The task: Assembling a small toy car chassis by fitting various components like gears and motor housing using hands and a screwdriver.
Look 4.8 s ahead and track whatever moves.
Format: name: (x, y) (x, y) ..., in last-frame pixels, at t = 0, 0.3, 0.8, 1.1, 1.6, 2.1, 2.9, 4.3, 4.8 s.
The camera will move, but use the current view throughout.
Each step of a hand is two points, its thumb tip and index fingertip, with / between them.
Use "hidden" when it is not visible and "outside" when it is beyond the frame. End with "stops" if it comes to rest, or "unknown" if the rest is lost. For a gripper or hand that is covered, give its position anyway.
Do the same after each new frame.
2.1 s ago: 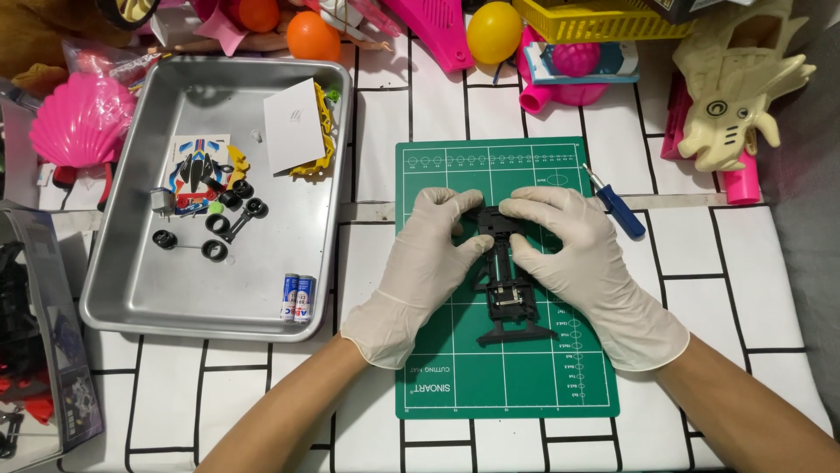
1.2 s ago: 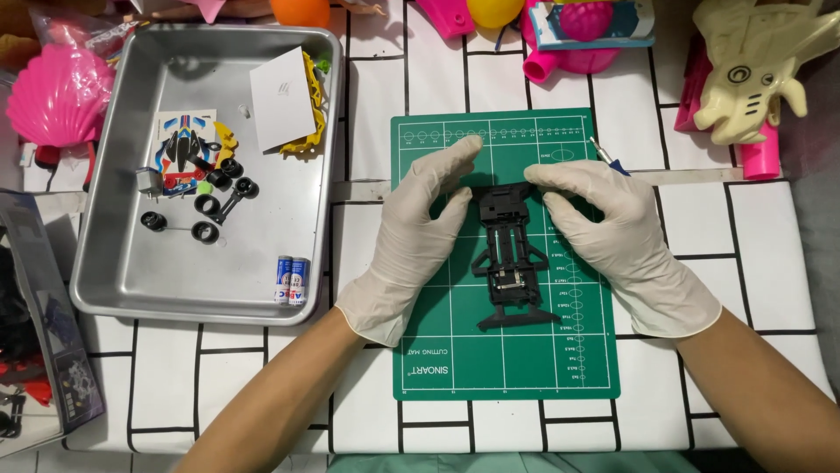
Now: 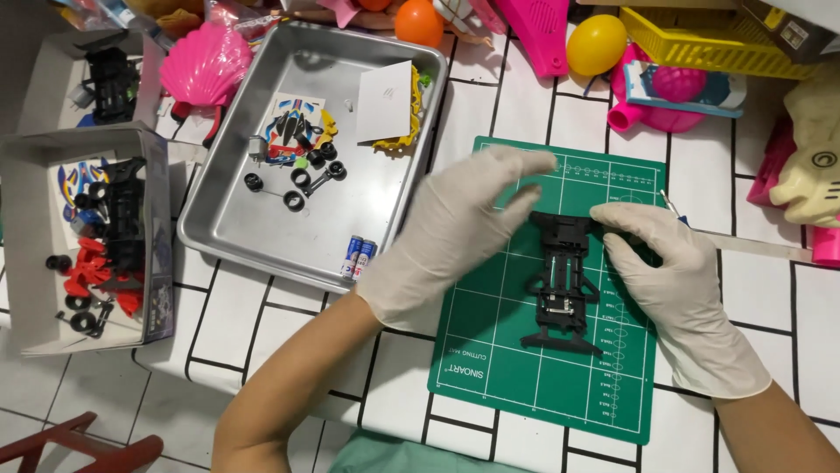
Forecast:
small silver motor with blue end cap: (257, 148) hidden hidden hidden (464, 153) (610, 251) (617, 267) stops
left hand: (543, 192)/(553, 164) (267, 117)/(272, 108) (260, 150)/(257, 137) (247, 146)/(254, 127) (472, 168)/(479, 124) (600, 269)/(646, 223) (622, 273)/(660, 238) (625, 275)/(659, 222) (626, 279)/(660, 231)
right hand: (606, 231)/(598, 214) (610, 230)/(600, 213) (610, 228)/(601, 212) (610, 228)/(601, 213) (631, 231)/(637, 201) (601, 276)/(610, 224) (619, 290)/(634, 254) (620, 285)/(629, 247) (618, 289)/(633, 242)

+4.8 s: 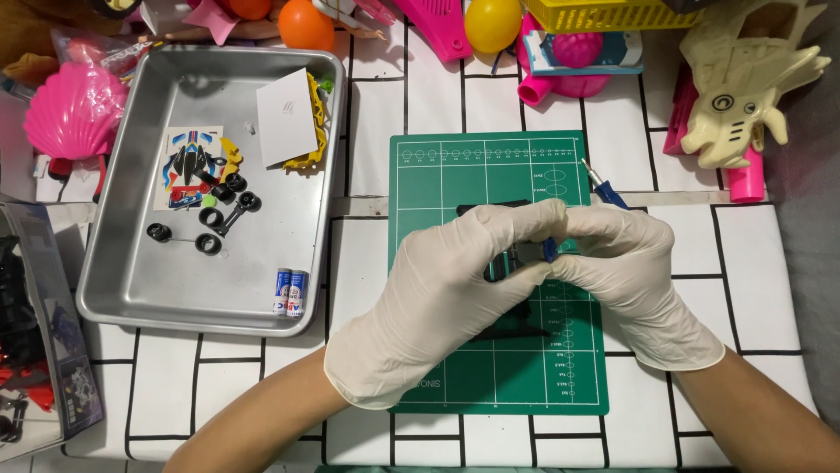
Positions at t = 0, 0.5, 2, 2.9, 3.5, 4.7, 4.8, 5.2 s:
small silver motor with blue end cap: (539, 250) (552, 245) (396, 135) hidden hidden (513, 239) (515, 237) (510, 225)
left hand: (542, 268)/(559, 217) (556, 262)/(562, 214) (416, 144)/(434, 120) (235, 144)/(257, 145) (271, 132)/(318, 112) (518, 255)/(567, 217) (521, 255)/(567, 209) (526, 248)/(541, 188)
right hand: (543, 275)/(550, 224) (539, 262)/(569, 226) (543, 232)/(563, 187) (545, 221)/(556, 188) (550, 222)/(560, 191) (548, 225)/(567, 192) (554, 217)/(569, 186) (551, 217)/(564, 186)

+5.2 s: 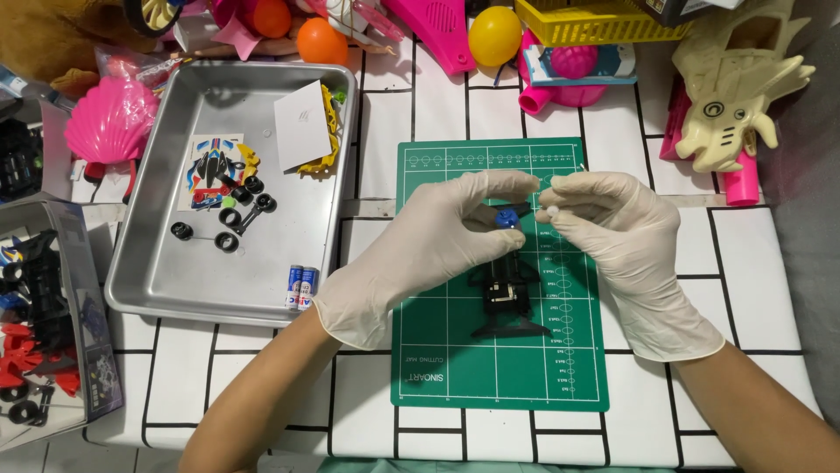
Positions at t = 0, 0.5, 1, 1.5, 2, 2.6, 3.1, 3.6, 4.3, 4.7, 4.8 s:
small silver motor with blue end cap: (507, 219) (497, 215) (499, 232) (500, 233) (499, 239) (503, 255) stops
tiny white pinion gear: (551, 212) (537, 224) (524, 235) (526, 238) (525, 246) (530, 265) hidden hidden hidden hidden hidden
left hand: (522, 241)/(536, 186) (516, 233)/(511, 195) (513, 249)/(506, 210) (512, 251)/(504, 207) (507, 249)/(502, 211) (525, 262)/(524, 239) (521, 268)/(526, 250) stops
right hand: (548, 215)/(559, 186) (531, 233)/(538, 217) (523, 246)/(525, 224) (521, 245)/(525, 225) (518, 253)/(528, 233) (523, 275)/(533, 250) (521, 284)/(529, 261) (516, 282)/(527, 258) (503, 272)/(517, 256) (504, 262)/(515, 261) (506, 261)/(516, 264)

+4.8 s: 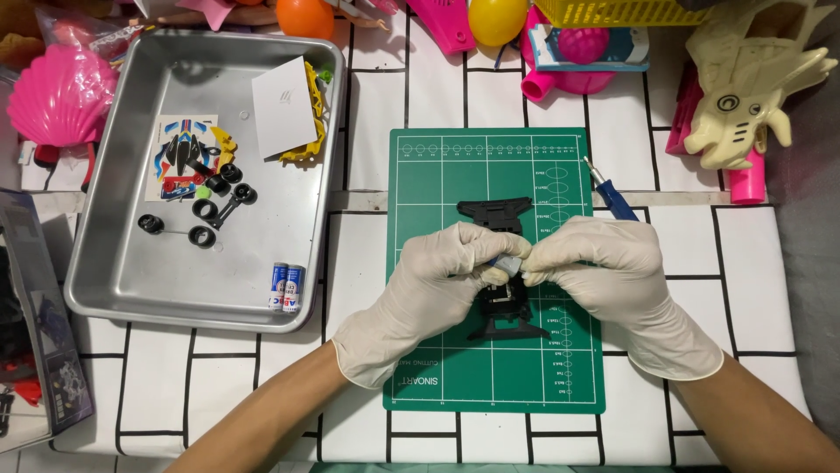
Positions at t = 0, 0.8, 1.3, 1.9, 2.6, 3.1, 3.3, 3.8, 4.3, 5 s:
left hand: (522, 273)/(528, 256) (527, 276)/(534, 261) (528, 279)/(536, 262) (533, 276)/(542, 257) (531, 276)/(540, 252) (533, 273)/(542, 248) (513, 263)/(527, 230) (520, 260)/(526, 213) (516, 260)/(529, 228) (509, 258)/(514, 225)
right hand: (512, 266)/(523, 271) (509, 264)/(522, 272) (509, 272)/(525, 254) (511, 275)/(528, 257) (514, 255)/(516, 271) (515, 279)/(533, 257) (521, 270)/(535, 244) (518, 258)/(514, 237) (512, 263)/(511, 248) (517, 267)/(519, 235)

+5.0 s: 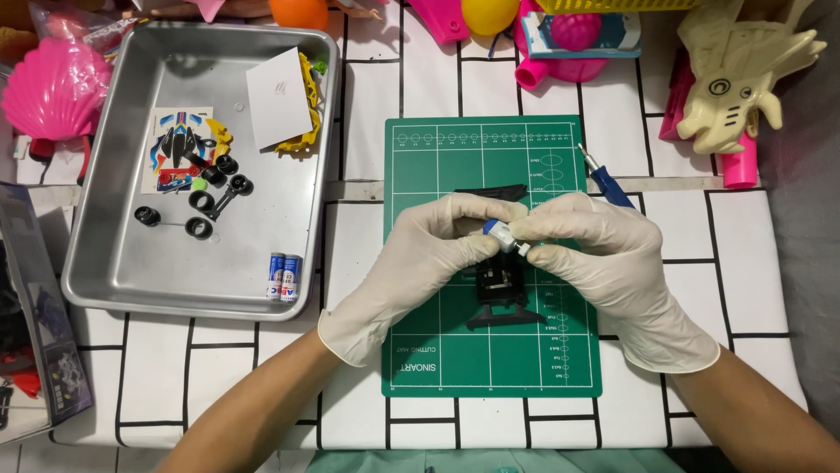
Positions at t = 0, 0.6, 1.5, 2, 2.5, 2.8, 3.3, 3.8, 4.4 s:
small silver motor with blue end cap: (500, 235) (516, 270) (514, 294) (512, 298) (510, 257) (510, 258) (505, 267) (499, 286) hidden
tiny white pinion gear: (524, 248) (528, 294) (525, 317) (525, 324) (527, 272) hidden hidden hidden hidden
left hand: (509, 243)/(513, 211) (510, 278)/(521, 182) (517, 308)/(536, 199) (518, 312)/(548, 212) (514, 278)/(510, 163) (517, 282)/(512, 175) (491, 287)/(493, 234) (488, 284)/(483, 267) (495, 285)/(482, 272)
right hand: (516, 252)/(518, 221) (524, 308)/(497, 235) (508, 352)/(487, 279) (506, 361)/(487, 283) (520, 300)/(503, 229) (513, 282)/(508, 240) (504, 273)/(503, 254) (502, 287)/(495, 280) (502, 285)/(495, 275)

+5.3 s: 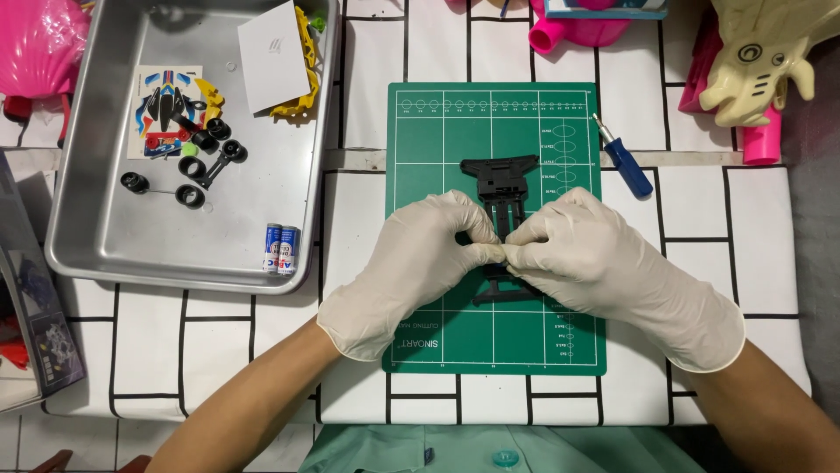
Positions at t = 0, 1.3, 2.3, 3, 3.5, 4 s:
left hand: (499, 260)/(492, 256) (504, 266)/(492, 240) (517, 253)/(488, 210) (499, 250)/(488, 194) (492, 247)/(482, 196) (495, 260)/(484, 196)
right hand: (504, 258)/(512, 265) (510, 262)/(509, 253) (544, 240)/(529, 224) (513, 249)/(514, 244) (510, 247)/(505, 234) (508, 255)/(503, 235)

